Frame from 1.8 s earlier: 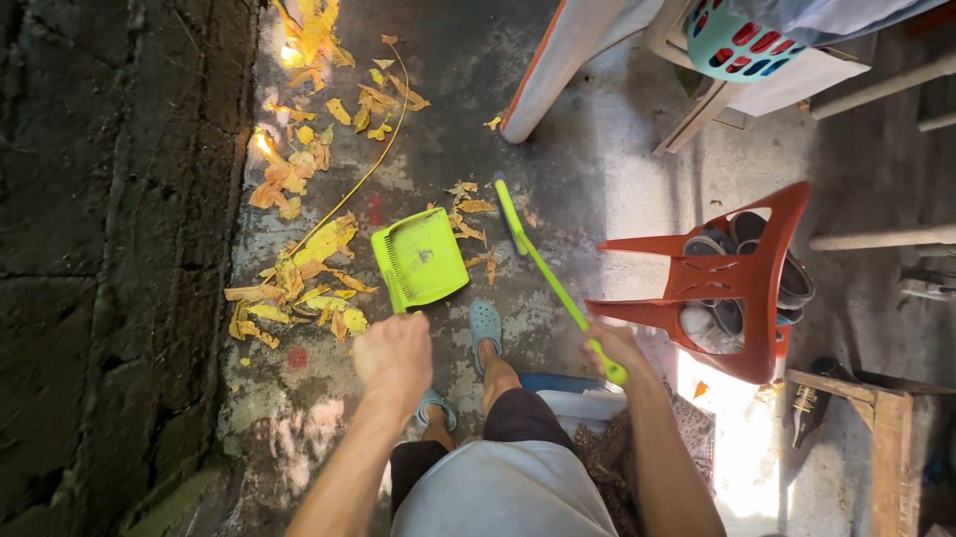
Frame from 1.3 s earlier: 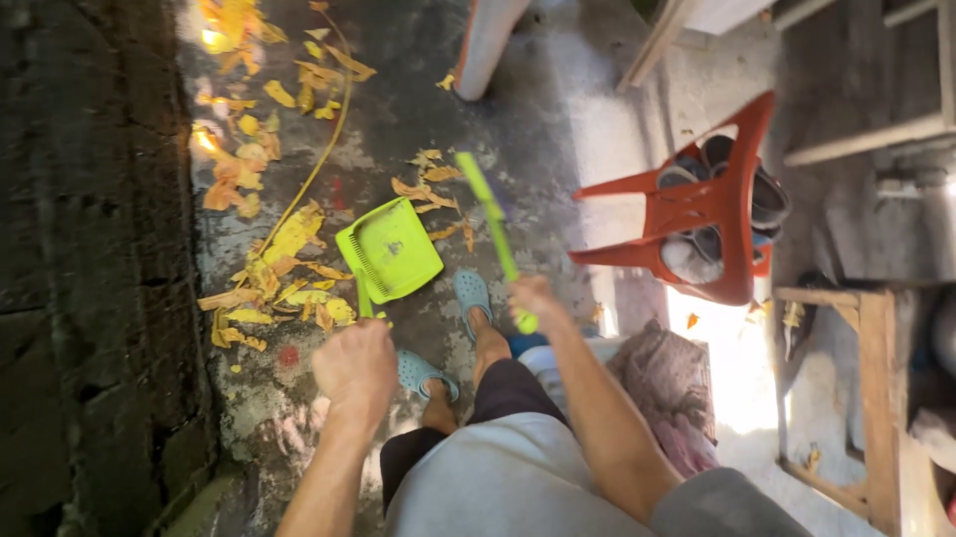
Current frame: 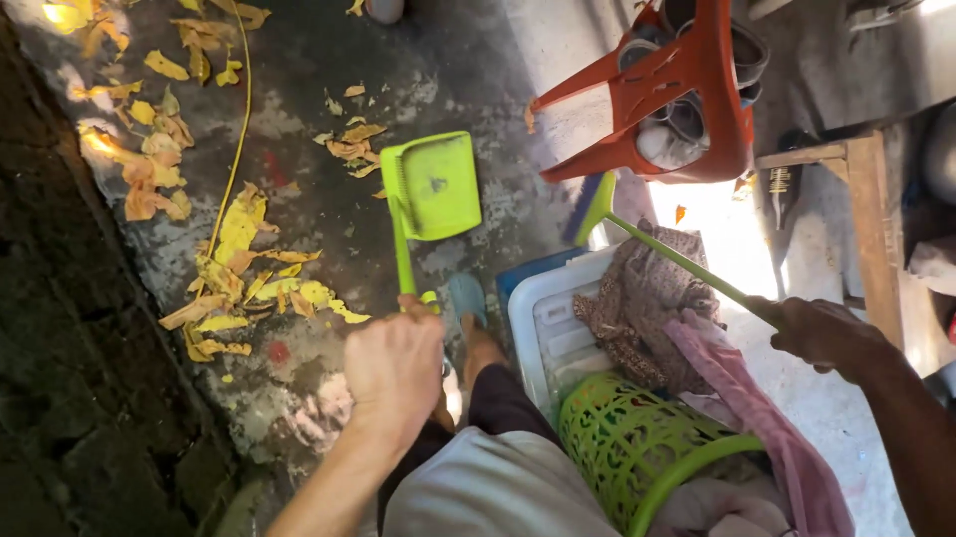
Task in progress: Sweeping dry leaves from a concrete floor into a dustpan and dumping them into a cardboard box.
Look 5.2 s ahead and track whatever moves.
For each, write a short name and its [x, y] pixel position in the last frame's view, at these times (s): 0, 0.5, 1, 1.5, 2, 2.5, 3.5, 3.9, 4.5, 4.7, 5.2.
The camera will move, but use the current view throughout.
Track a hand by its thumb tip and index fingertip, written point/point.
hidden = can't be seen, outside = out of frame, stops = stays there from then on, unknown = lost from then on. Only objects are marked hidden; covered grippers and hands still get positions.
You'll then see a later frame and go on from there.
lime green long-handled dustpan: [430, 189] [457, 200] [452, 182] [395, 201] [389, 215] [356, 246] [370, 246] [356, 225] [292, 262] [282, 280] [250, 351]
lime green broom with blue bristles: [650, 242] [655, 216] [564, 203] [546, 218] [523, 168] [519, 192] [542, 179] [517, 139] [526, 151] [454, 174] [460, 232]
left hand: [413, 331]/[402, 295] [468, 324]/[449, 293] [484, 293]/[478, 269] [429, 317]/[419, 291] [427, 336]/[423, 318] [388, 362]/[379, 354] [397, 366]/[391, 368] [384, 357]/[370, 347] [324, 397]/[310, 394] [311, 410]/[304, 412] [292, 478]/[287, 475]
right hand: [766, 341]/[751, 302] [694, 286]/[692, 278] [548, 259]/[542, 240] [604, 280]/[595, 261] [529, 230]/[533, 225] [567, 301]/[563, 254] [612, 264]/[604, 231] [571, 192]/[566, 185] [586, 214]/[571, 194] [515, 231]/[515, 224] [538, 303]/[537, 286]

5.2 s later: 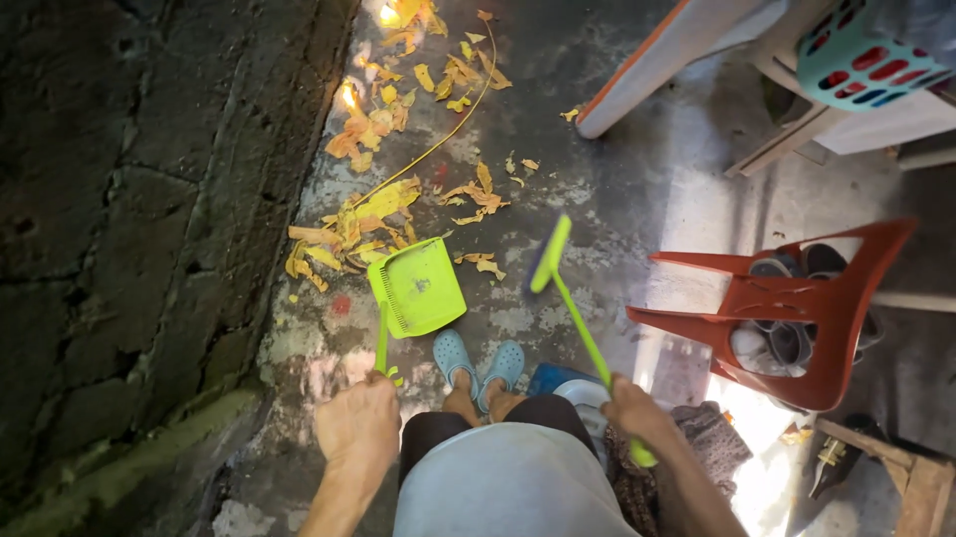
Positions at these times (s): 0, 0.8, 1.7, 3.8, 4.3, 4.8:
lime green long-handled dustpan: [415, 291] [397, 285] [369, 286] hidden [373, 248] [370, 298]
lime green broom with blue bristles: [572, 309] [577, 239] [407, 244] hidden [372, 232] [448, 216]
left hand: [383, 397]/[378, 392] [391, 392]/[386, 391] [415, 305]/[405, 301] unknown
right hand: [601, 402]/[607, 388] [634, 314]/[632, 304] [444, 253]/[436, 258] [555, 78]/[557, 76] [411, 256]/[404, 274] [531, 233]/[544, 238]

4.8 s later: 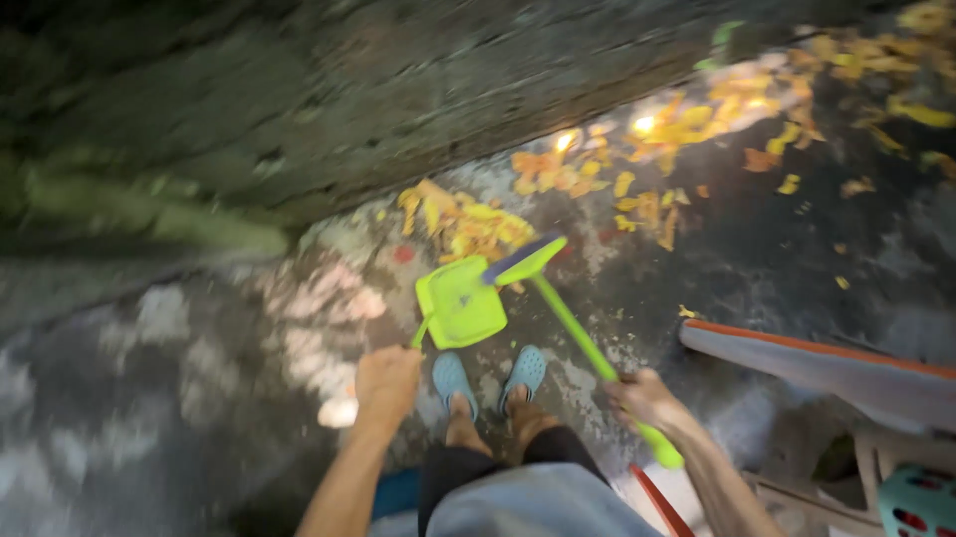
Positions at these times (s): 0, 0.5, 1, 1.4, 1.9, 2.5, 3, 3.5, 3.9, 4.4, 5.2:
lime green long-handled dustpan: [459, 304] [380, 338] [341, 323] [334, 314] [302, 331] [288, 360] [308, 347] [341, 341] [400, 277] [410, 217] [413, 210]
lime green broom with blue bristles: [563, 312] [544, 363] [535, 311] [534, 291] [498, 344] [467, 261] [375, 245] [468, 206] [539, 237] [565, 244] [570, 216]
left hand: [409, 372]/[410, 372] [315, 487]/[300, 482] [290, 459]/[278, 466] [278, 457]/[266, 459] [255, 479]/[244, 475] [250, 523]/[240, 521] [268, 499]/[265, 481] [316, 476]/[303, 474] [357, 392]/[352, 401] [372, 266]/[369, 266] [370, 262]/[368, 265]
right hand: [606, 388]/[611, 401] [601, 419]/[602, 429] [569, 313]/[566, 320] [603, 375]/[593, 350] [519, 331]/[530, 345] [507, 265]/[518, 281] [440, 227]/[439, 238] [548, 197]/[550, 198] [640, 295]/[632, 290] [629, 336]/[631, 317] [581, 270]/[584, 276]

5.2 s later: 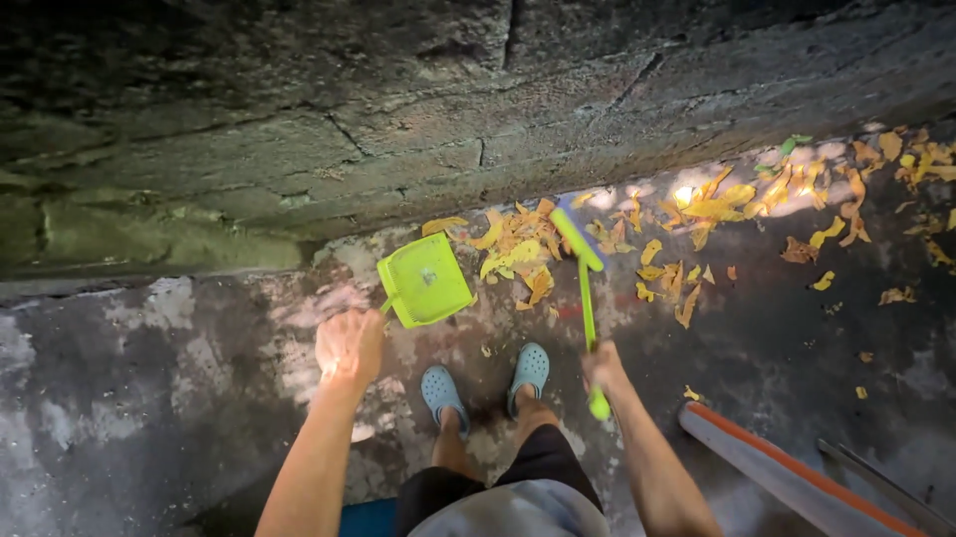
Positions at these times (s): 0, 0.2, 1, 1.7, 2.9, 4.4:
lime green long-handled dustpan: [424, 282] [415, 288] [351, 331] [371, 307] [368, 334] [398, 285]
lime green broom with blue bristles: [586, 295] [587, 317] [496, 293] [511, 286] [510, 311] [535, 329]
left hand: [371, 331]/[368, 332] [354, 353]/[346, 356] [303, 434]/[289, 449] [320, 403]/[308, 417] [305, 437]/[296, 444] [380, 330]/[380, 334]
right hand: [587, 355]/[588, 360] [617, 402]/[619, 399] [516, 355]/[517, 342] [523, 361]/[529, 351] [541, 398]/[543, 380] [543, 367]/[541, 376]

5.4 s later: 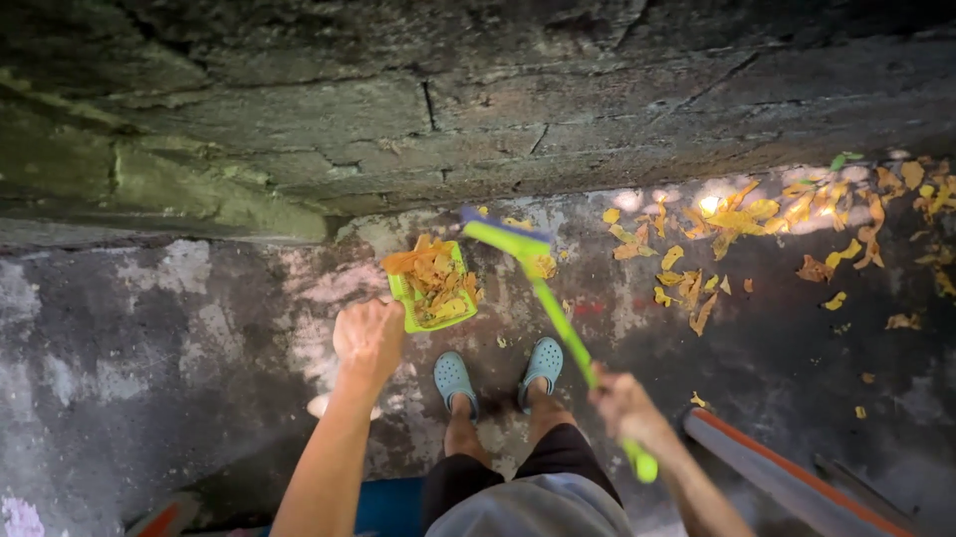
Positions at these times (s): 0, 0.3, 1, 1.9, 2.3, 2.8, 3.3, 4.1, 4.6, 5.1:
lime green long-handled dustpan: [429, 289] [425, 287] [409, 302] [352, 348] [266, 422] outside outside outside outside outside
lime green broom with blue bristles: [550, 303] [540, 301] [584, 331] [442, 352] [398, 359] [235, 377] outside outside outside outside
pile of dry yellow and orange leaves: [433, 276] [428, 278] [408, 293] [349, 330] [266, 406] [40, 516] outside outside outside outside
left hand: [385, 330]/[388, 329] [385, 329]/[388, 329] [360, 350]/[365, 348] [313, 390]/[314, 387] [264, 507]/[262, 504] outside outside outside outside outside
right hand: [595, 397]/[591, 379] [562, 349]/[570, 346] [621, 418]/[621, 409] [492, 414]/[497, 421] [459, 382]/[465, 374] [300, 367]/[307, 361] outside/[4, 407] outside outside outside

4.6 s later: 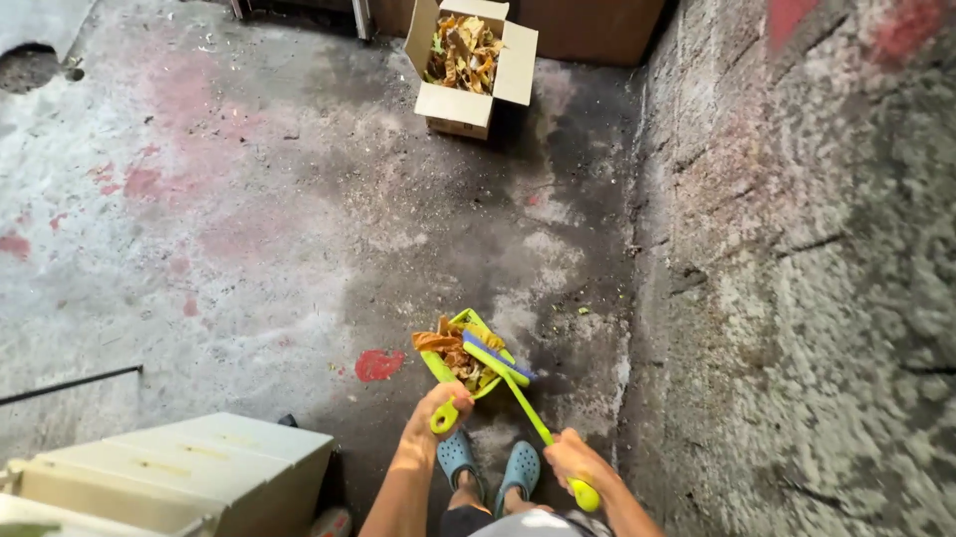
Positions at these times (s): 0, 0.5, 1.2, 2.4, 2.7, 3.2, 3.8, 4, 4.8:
lime green long-handled dustpan: [460, 358] [472, 137] outside outside outside outside outside outside [627, 5]
lime green broom with blue bristles: [521, 398] [536, 225] [512, 70] [553, 55] [519, 42] [551, 55] [514, 51] [501, 45] [583, 156]
pile of dry yellow and orange leaves: [456, 349] [465, 161] [467, 40] stops
left hand: [475, 387]/[472, 389] [465, 240]/[464, 243] [453, 144]/[429, 114] [421, 99]/[410, 79] [416, 94]/[404, 73] [417, 90]/[407, 66] [421, 81]/[409, 56] [420, 79]/[408, 54] [478, 96]/[479, 90]
right hand: [547, 449]/[555, 447] [586, 318]/[590, 304] [528, 116]/[530, 123] [542, 115]/[558, 113] [507, 104]/[523, 96] [548, 145]/[563, 123] [519, 132]/[532, 113] [516, 129]/[522, 109] [545, 200]/[540, 205]

